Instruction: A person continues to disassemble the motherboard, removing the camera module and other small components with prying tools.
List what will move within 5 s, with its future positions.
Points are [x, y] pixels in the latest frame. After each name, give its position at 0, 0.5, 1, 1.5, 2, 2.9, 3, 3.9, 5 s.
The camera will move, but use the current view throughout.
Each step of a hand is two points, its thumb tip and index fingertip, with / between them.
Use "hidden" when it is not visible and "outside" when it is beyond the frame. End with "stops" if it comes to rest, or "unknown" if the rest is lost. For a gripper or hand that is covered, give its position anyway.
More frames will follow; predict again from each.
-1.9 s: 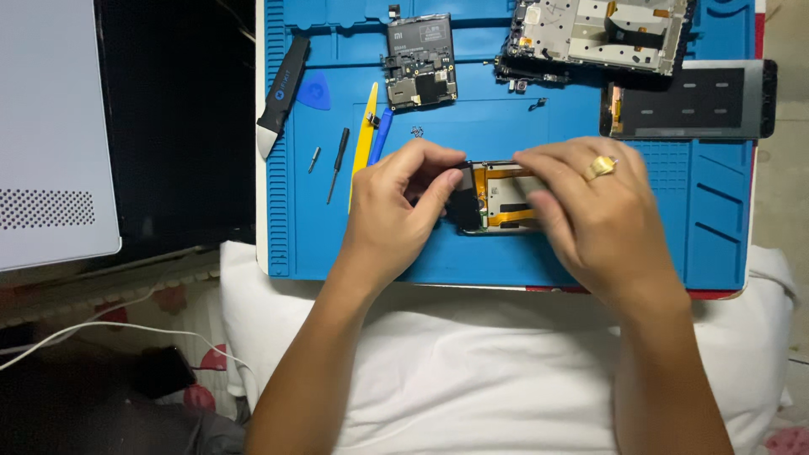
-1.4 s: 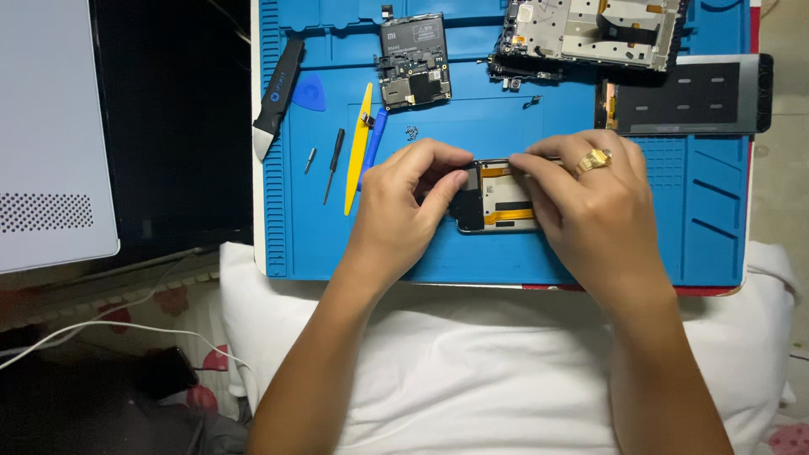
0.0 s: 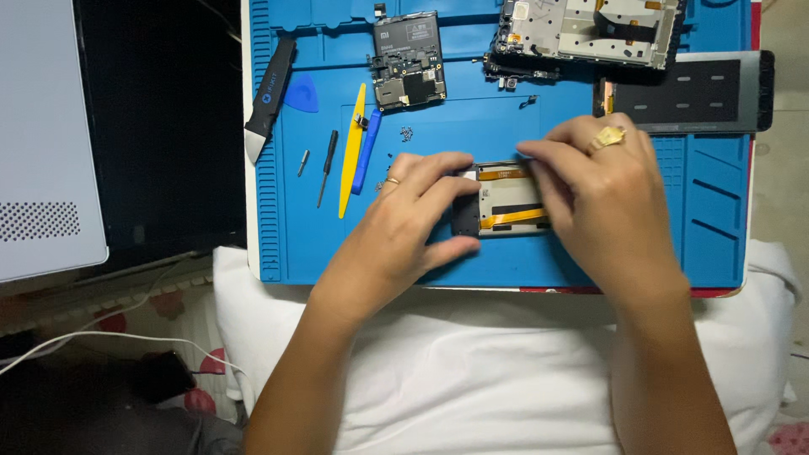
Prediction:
white phone frame with orange flex cables: [528, 198] [529, 198] [531, 197] [531, 196] [533, 197] [525, 196] [524, 198] [524, 198] [528, 229]
left hand: [477, 248]/[473, 190] [476, 244]/[467, 195] [477, 242]/[468, 193] [477, 243]/[471, 195] [478, 238]/[470, 194] [483, 225]/[465, 194] [472, 226]/[459, 202] [474, 245]/[463, 196] [483, 232]/[478, 200]
right hand: [533, 163]/[524, 144] [560, 168]/[568, 163] [570, 188]/[589, 169] [585, 168]/[598, 176] [594, 158]/[603, 159] [504, 215]/[482, 201] [507, 220]/[476, 203] [539, 223]/[511, 156] [504, 223]/[504, 214]

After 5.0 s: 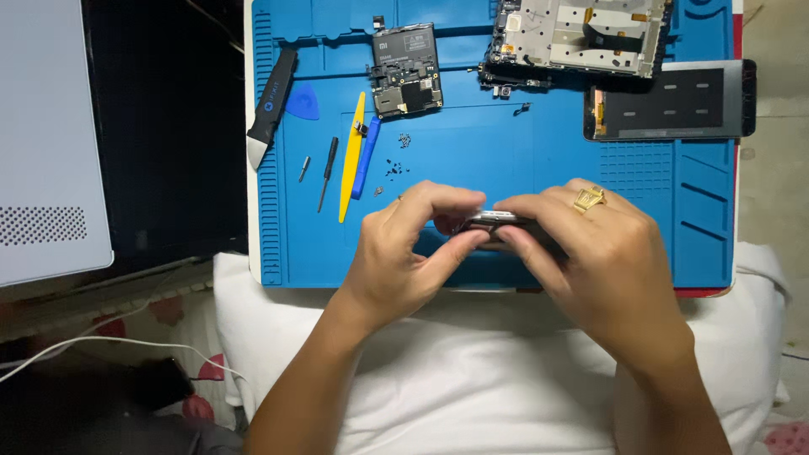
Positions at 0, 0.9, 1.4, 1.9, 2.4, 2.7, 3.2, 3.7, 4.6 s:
white phone frame with orange flex cables: [525, 230] [539, 272] [539, 271] [518, 237] [512, 239] [505, 240] [506, 236] [510, 236] [534, 222]
left hand: [482, 234]/[476, 203] [485, 229]/[488, 207] [487, 230]/[502, 216] [480, 223]/[471, 201] [476, 230]/[452, 213] [463, 224]/[446, 227] [460, 220]/[462, 205] [467, 214]/[464, 203] [489, 228]/[489, 185]
right hand: [502, 225]/[502, 216] [551, 225]/[551, 232] [550, 228]/[561, 241] [520, 189]/[525, 204] [522, 196]/[522, 211] [514, 201]/[516, 220] [507, 191]/[512, 201] [517, 196]/[516, 203] [502, 214]/[523, 199]

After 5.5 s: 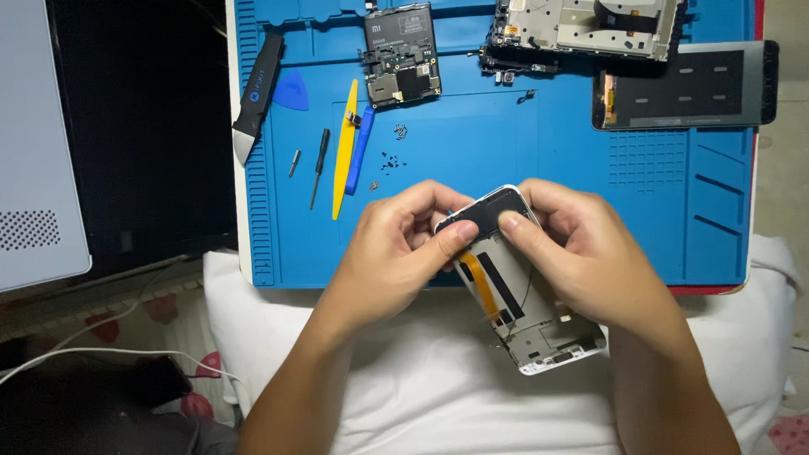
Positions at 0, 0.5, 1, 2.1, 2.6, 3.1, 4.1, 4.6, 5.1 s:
white phone frame with orange flex cables: [520, 284] [519, 265] [522, 266] [516, 271] [504, 269] [501, 258] [508, 265] [502, 256] [531, 342]
left hand: [473, 227]/[481, 217] [464, 212]/[464, 218] [463, 211]/[456, 224] [487, 239]/[485, 216] [479, 245]/[472, 230] [481, 248]/[469, 240] [493, 290]/[474, 264] [482, 262]/[460, 257] [499, 364]/[488, 328]
right hand: [504, 215]/[501, 241] [507, 248]/[532, 198] [521, 216]/[519, 198] [511, 231]/[520, 240] [500, 240]/[503, 236] [497, 243]/[510, 245] [520, 266]/[514, 258] [513, 255]/[506, 247] [534, 344]/[509, 316]

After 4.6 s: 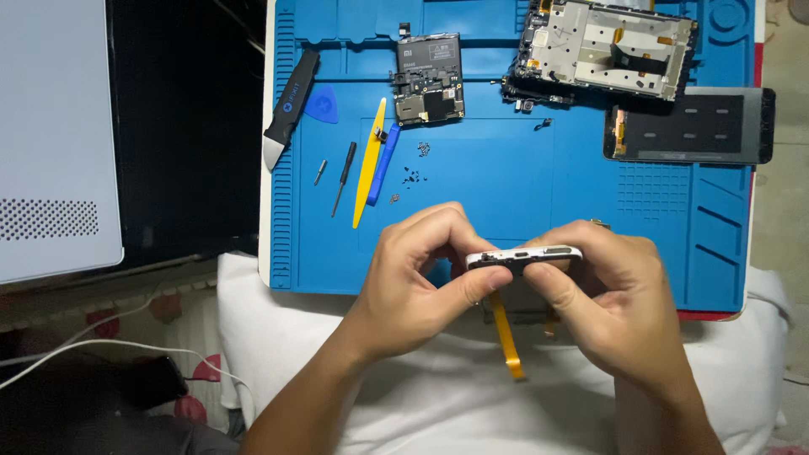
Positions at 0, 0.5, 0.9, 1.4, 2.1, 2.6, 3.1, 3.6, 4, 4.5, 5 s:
white phone frame with orange flex cables: [522, 268] [558, 347] [546, 327] [539, 294] [546, 298] [545, 283] [558, 286] [529, 223] [522, 206] [543, 208] [544, 206]
left hand: [506, 272]/[484, 266] [529, 364]/[519, 331] [526, 334]/[521, 312] [526, 316]/[506, 283] [478, 224]/[483, 216] [478, 228]/[485, 222] [479, 254]/[490, 243] [472, 222]/[469, 226] [398, 171]/[394, 180] [321, 174]/[316, 180] [344, 147]/[348, 113]
right hand: [530, 268]/[523, 261] [559, 349]/[533, 323] [550, 342]/[533, 310] [552, 299]/[543, 269] [556, 345]/[537, 233] [518, 337]/[525, 231] [547, 324]/[504, 239] [521, 260]/[489, 209] [537, 243]/[489, 199] [480, 217]/[497, 208] [476, 230]/[498, 209]

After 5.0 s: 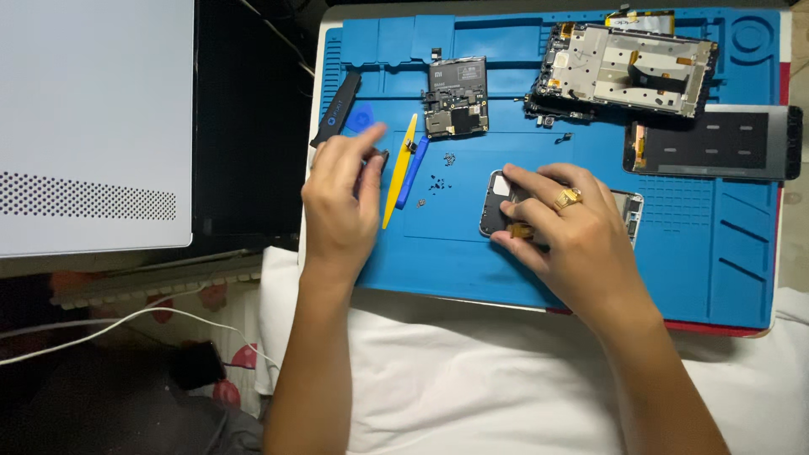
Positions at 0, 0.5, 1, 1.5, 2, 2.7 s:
small silver screwdriver bit: hidden [427, 115] [432, 140] [436, 160] [442, 161] [449, 165]
left hand: [377, 156]/[381, 127] [394, 129]/[422, 117] [407, 135]/[421, 132] [435, 164]/[431, 157] [441, 163]/[436, 160] [446, 167]/[442, 163]
right hand: [494, 236]/[515, 217] [500, 220]/[521, 220] [496, 217]/[494, 203] [500, 218]/[503, 206] stops

